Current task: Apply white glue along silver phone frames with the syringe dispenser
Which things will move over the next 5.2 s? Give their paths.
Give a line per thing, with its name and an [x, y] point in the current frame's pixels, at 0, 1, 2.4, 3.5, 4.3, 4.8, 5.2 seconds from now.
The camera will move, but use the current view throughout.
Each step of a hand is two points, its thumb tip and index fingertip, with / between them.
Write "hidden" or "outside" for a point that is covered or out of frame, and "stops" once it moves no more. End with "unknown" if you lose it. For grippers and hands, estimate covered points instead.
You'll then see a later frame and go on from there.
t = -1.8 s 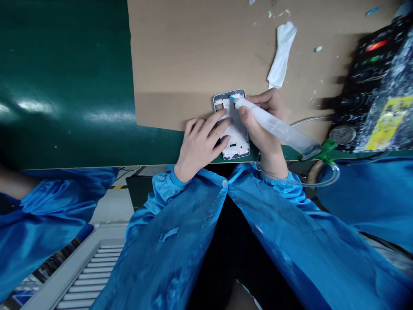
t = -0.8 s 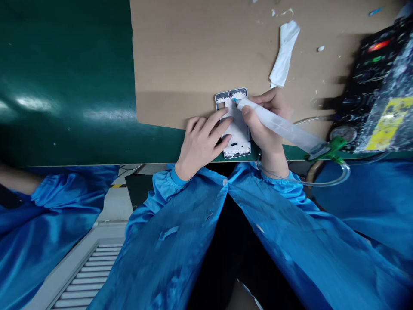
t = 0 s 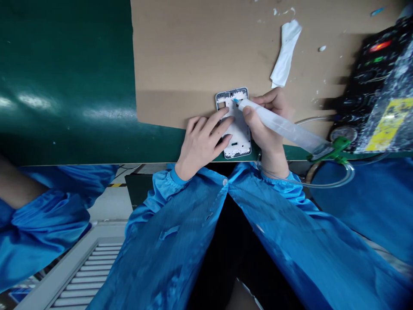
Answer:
glue syringe with blue tip and green clamp: [288, 130] [287, 130] [286, 130] [285, 129] [286, 129] [301, 133] [327, 131]
silver phone frame: [234, 123] [235, 123] [235, 123] [235, 124] [236, 125] [234, 126] [213, 48]
left hand: [229, 135]/[231, 119] [230, 137]/[234, 119] [231, 137]/[235, 118] [229, 137]/[235, 120] [230, 136]/[235, 120] [230, 137]/[232, 118] [199, 58]/[187, 14]
right hand: [242, 111]/[250, 105] [243, 111]/[249, 107] [242, 110]/[248, 106] [242, 110]/[247, 104] [243, 108]/[250, 105] [270, 102]/[272, 99] [315, 88]/[307, 92]

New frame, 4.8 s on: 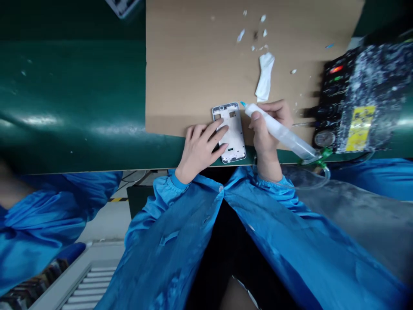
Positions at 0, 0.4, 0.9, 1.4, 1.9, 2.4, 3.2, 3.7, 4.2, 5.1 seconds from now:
glue syringe with blue tip and green clamp: [284, 135] [308, 134] [295, 137] [278, 125] [268, 137] [272, 159] [270, 153] [276, 152] [265, 134] [252, 139]
silver phone frame: [228, 133] [208, 74] [191, 23] outside outside stops
silver phone frame: [123, 6] [123, 6] [123, 6] [123, 6] [123, 6] [123, 6] outside [182, 107] [204, 135] [222, 143]
left hand: [226, 143]/[227, 127] [197, 80]/[188, 50] [183, 67]/[155, 22] outside [178, 55]/[164, 29] [173, 73]/[159, 66] outside [193, 122]/[183, 95] [213, 141]/[186, 121] [216, 144]/[213, 132]
right hand: [255, 111]/[259, 110] [290, 100]/[287, 103] [275, 106]/[274, 104] [269, 102]/[267, 96] [259, 118]/[261, 113] [261, 137]/[262, 133] [259, 131]/[257, 128] [259, 132]/[260, 128] [228, 121]/[232, 118] [217, 127]/[223, 123]

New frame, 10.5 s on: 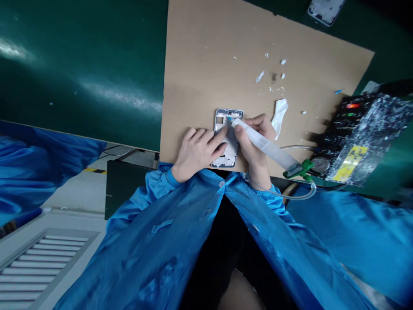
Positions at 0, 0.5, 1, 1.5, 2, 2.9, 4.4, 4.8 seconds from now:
glue syringe with blue tip and green clamp: [269, 146] [269, 146] [268, 145] [268, 145] [275, 147] [283, 155] [283, 167] [284, 163]
silver phone frame: [227, 139] [228, 138] [227, 138] [227, 138] [226, 137] outside outside outside
silver phone frame: hidden hidden hidden hidden outside outside [183, 112] [204, 128]
left hand: [225, 143]/[226, 128] [224, 143]/[226, 128] [224, 143]/[226, 128] [224, 143]/[227, 128] [224, 142]/[225, 126] outside [199, 127]/[199, 98] [219, 139]/[222, 118]
right hand: [235, 126]/[241, 126] [236, 125]/[241, 125] [236, 125]/[243, 124] [236, 124]/[243, 123] [249, 123]/[252, 125] [275, 124]/[265, 124] [276, 139]/[275, 140] [263, 133]/[265, 131]

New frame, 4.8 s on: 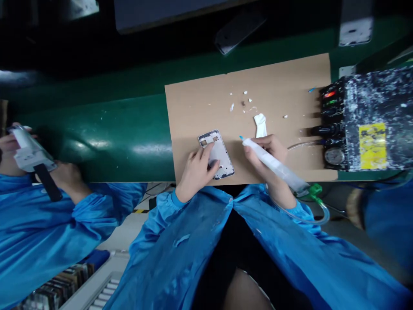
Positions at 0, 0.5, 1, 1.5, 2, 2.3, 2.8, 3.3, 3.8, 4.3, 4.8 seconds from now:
glue syringe with blue tip and green clamp: [276, 166] [256, 149] [254, 151] [254, 151] [254, 151] [254, 151] [255, 150] [256, 150] stops
silver phone frame: [216, 155] [233, 160] stops
left hand: [218, 161]/[214, 145] [227, 166]/[226, 155] stops
right hand: [244, 147]/[249, 144] [222, 141]/[228, 139] [222, 143]/[227, 142] [222, 143]/[227, 141] [222, 142]/[228, 141] [222, 142]/[229, 142] [222, 141]/[231, 141] [223, 140]/[231, 141] stops

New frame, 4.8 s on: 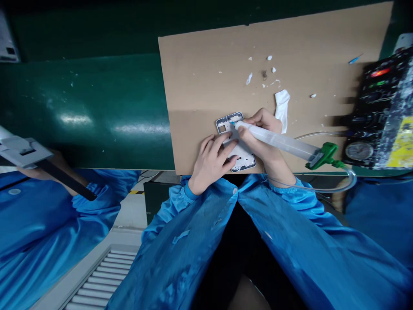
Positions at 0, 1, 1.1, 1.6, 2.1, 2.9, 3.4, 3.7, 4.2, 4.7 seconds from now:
glue syringe with blue tip and green clamp: [280, 140] [279, 140] [279, 140] [279, 140] [278, 140] [277, 139] [276, 139] [277, 139] [296, 139] [295, 143]
silver phone frame: [236, 142] [235, 142] [236, 142] [235, 141] [236, 141] [236, 141] [236, 142] [236, 142] [233, 139] [210, 108]
left hand: [236, 155]/[236, 141] [236, 155]/[237, 142] [236, 155]/[237, 142] [236, 155]/[237, 141] [236, 155]/[237, 141] [236, 154]/[238, 141] [235, 155]/[238, 141] [236, 154]/[237, 141] [239, 156]/[232, 136] [217, 124]/[198, 92]
right hand: [236, 127]/[247, 129] [235, 128]/[245, 129] [235, 128]/[245, 129] [236, 127]/[245, 129] [235, 128]/[243, 128] [234, 126]/[243, 126] [235, 126]/[242, 125] [234, 126]/[242, 125] [259, 115]/[264, 118] [263, 117]/[265, 118]

